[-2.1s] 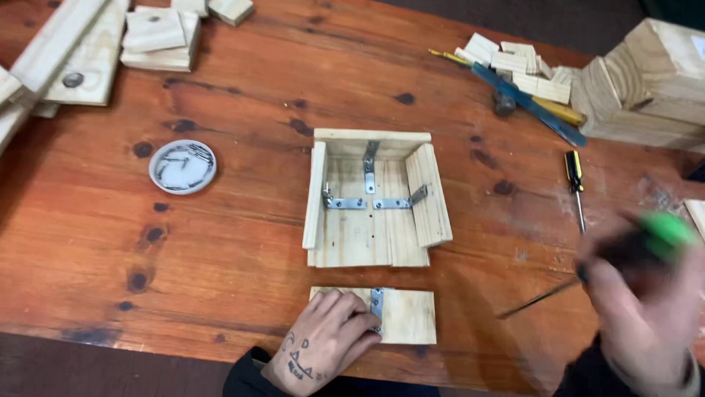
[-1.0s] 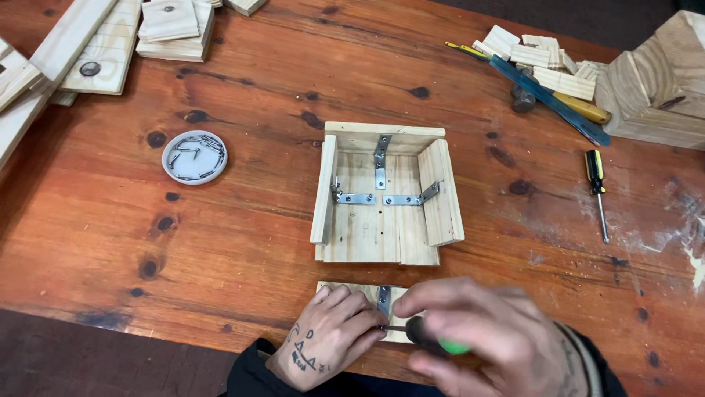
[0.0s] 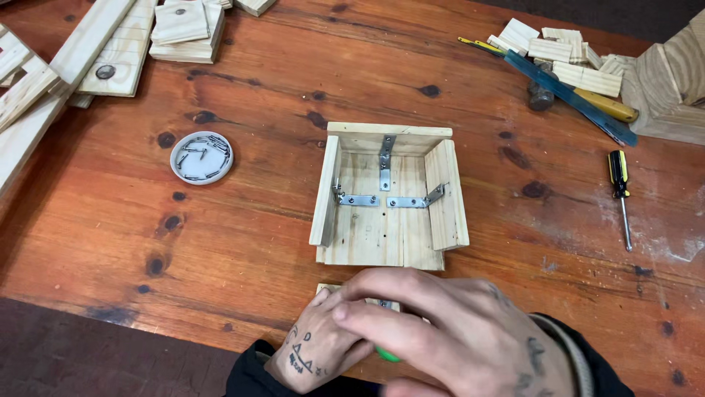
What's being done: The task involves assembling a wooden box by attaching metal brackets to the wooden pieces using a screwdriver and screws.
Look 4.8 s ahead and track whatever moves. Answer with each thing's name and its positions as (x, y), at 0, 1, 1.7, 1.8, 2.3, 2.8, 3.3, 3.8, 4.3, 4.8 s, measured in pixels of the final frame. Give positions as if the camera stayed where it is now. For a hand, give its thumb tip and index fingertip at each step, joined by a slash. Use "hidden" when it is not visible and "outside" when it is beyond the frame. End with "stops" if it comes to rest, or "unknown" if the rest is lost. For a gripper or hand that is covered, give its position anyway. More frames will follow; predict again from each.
green and black screwdriver: (388, 353) hidden hidden (399, 311) (411, 323) (421, 334) (414, 334) (407, 334) (415, 385) (410, 341)
wooden plank with metal bracket: (377, 303) (381, 305) (360, 294) (332, 288) (381, 302) (371, 300) (368, 296) (356, 293) (380, 300) (330, 288)
right hand: (376, 388)/(352, 322) outside/(353, 368) (358, 391)/(369, 362) (366, 374)/(361, 327) (394, 368)/(393, 364) (366, 365)/(394, 321) (359, 388)/(361, 348) (380, 360)/(377, 312) (391, 392)/(360, 342) (392, 346)/(376, 291)

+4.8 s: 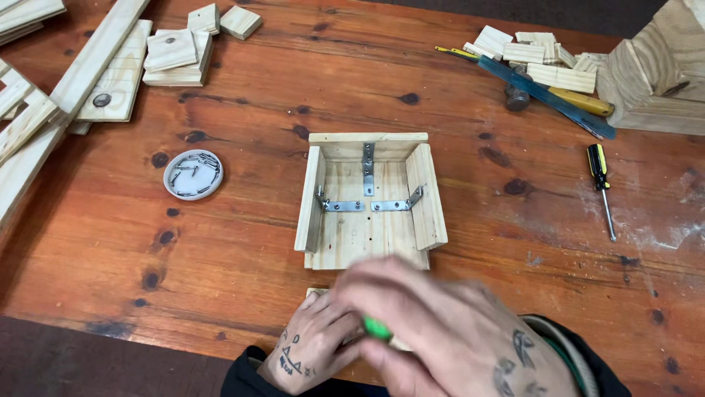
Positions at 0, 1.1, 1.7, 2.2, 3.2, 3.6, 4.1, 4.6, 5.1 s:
green and black screwdriver: (377, 328) (411, 277) (398, 284) (396, 290) (392, 299) (379, 316) (374, 309) (395, 266) (393, 285)
wooden plank with metal bracket: (319, 292) (379, 328) (375, 322) (374, 320) (373, 315) (372, 316) stops
left hand: (372, 337)/(357, 329) (379, 310)/(367, 307) stops
right hand: (361, 333)/(344, 283) (380, 301)/(385, 264) (378, 314)/(375, 257) (367, 316)/(389, 294) (354, 325)/(391, 329) (357, 339)/(344, 314) (379, 335)/(352, 299) (371, 297)/(366, 266) (369, 291)/(392, 266)

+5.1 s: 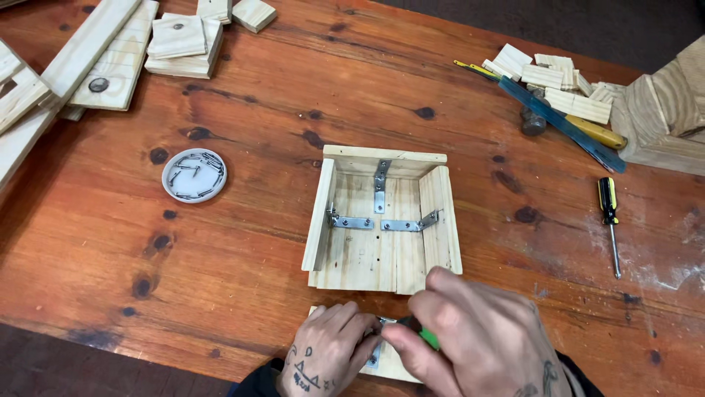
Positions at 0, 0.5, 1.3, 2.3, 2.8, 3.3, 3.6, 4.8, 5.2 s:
green and black screwdriver: (416, 330) (413, 383) (431, 318) (404, 330) (400, 329) (396, 329) (394, 329) (372, 334) (596, 385)
left hand: (383, 331)/(373, 327) (379, 331)/(372, 326) (381, 331)/(372, 327) (370, 330)/(360, 334) (388, 343)/(374, 326) (383, 337)/(369, 330) (386, 339)/(376, 324) (383, 337)/(360, 336) (374, 353)/(364, 334)
right hand: (390, 334)/(416, 309) (353, 371)/(376, 352) (378, 322)/(421, 293) (372, 373)/(353, 342) (400, 372)/(377, 363) (392, 377)/(368, 338) (369, 356)/(380, 310) (378, 337)/(372, 336) outside

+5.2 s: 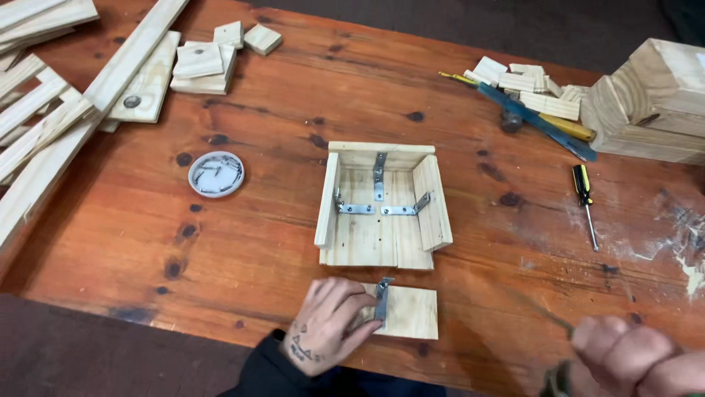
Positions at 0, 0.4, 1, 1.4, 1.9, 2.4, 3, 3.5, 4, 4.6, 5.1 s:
green and black screwdriver: (567, 328) (511, 304) (485, 264) stops
wooden plank with metal bracket: (382, 310) (378, 316) (357, 311) (366, 259) (374, 262) (376, 261) (370, 258) (375, 261) (379, 257) stops
left hand: (378, 318)/(369, 302) (374, 346)/(364, 290) (353, 330)/(344, 286) (295, 147)/(294, 158) (311, 169)/(307, 178) (314, 171)/(309, 180) (316, 173)/(311, 183) (317, 173)/(312, 184) (317, 175)/(311, 185) (285, 237)/(308, 222) (288, 235)/(317, 225)
right hand: (608, 340)/(595, 344) (464, 308)/(473, 315) (392, 314)/(373, 297) (379, 265)/(375, 250) (385, 267)/(379, 246) (386, 266)/(384, 247) (379, 264)/(375, 251) (377, 270)/(381, 254) (387, 277)/(385, 236) (457, 223)/(447, 207) (461, 226)/(451, 212)

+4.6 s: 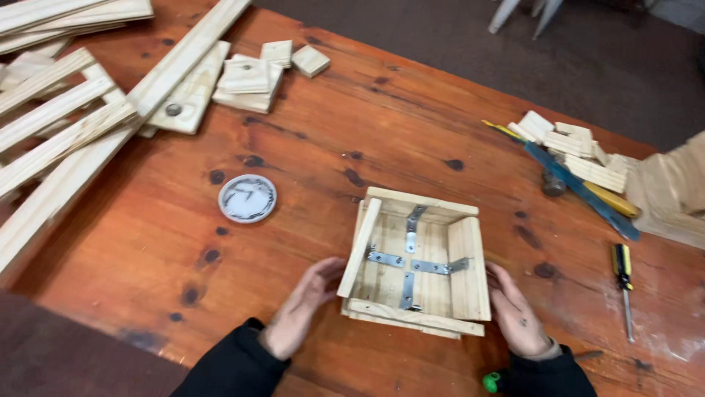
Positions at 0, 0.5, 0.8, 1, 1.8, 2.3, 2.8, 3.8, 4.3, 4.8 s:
small metal screw: hidden hidden hidden hidden hidden hidden hidden (310, 192) (463, 234) hidden
small metal screw: hidden hidden hidden hidden hidden hidden hidden hidden (460, 265) (390, 223)
left hand: (315, 278)/(336, 260) (321, 282)/(347, 268) (318, 282)/(346, 266) (325, 281)/(342, 264) (246, 209)/(245, 213) (239, 187)/(239, 188) (244, 196)/(242, 200) (305, 200)/(303, 197) (453, 260)/(450, 260) (386, 224)/(388, 217)
right hand: (489, 285)/(479, 264) (493, 288)/(482, 269) (493, 290)/(481, 275) (495, 288)/(485, 275) (484, 293)/(477, 286) (478, 283)/(474, 280) (481, 284)/(472, 279) (551, 283)/(538, 279) (459, 261)/(468, 241) (408, 278)/(418, 281)

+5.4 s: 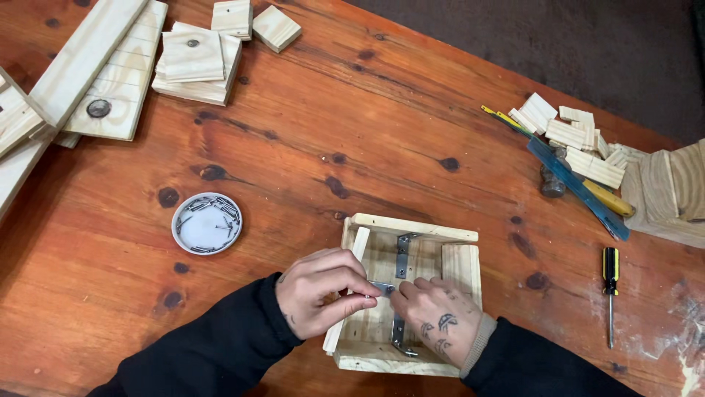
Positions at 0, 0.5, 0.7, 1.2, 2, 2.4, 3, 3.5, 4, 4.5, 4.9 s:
green and black screwdriver: outside outside outside outside outside outside outside outside outside hidden (684, 324)
wooden plank with metal bracket: (399, 363) (399, 363) (399, 363) (399, 363) (399, 363) (417, 368) (415, 371) (417, 369) (436, 377) hidden hidden
small metal screw: (377, 296) (383, 292) (387, 295) (407, 320) hidden hidden hidden (403, 333) hidden hidden hidden
left hand: (376, 301)/(378, 293) (375, 296)/(384, 286) (380, 300)/(383, 293) (407, 329)/(396, 321) (409, 370)/(399, 335) (389, 330)/(369, 354) (388, 333)/(373, 352) (394, 396)/(380, 343) (470, 344)/(475, 330) (529, 373)/(520, 335) (477, 355)/(478, 326)
right hand: (408, 302)/(404, 308) (396, 303)/(414, 300) (393, 309)/(400, 293) (416, 337)/(412, 317) (428, 330)/(428, 333) (413, 329)/(419, 338) (404, 327)/(416, 337) (501, 387)/(504, 392) outside/(562, 373) (523, 385)/(544, 327) (488, 377)/(514, 318)

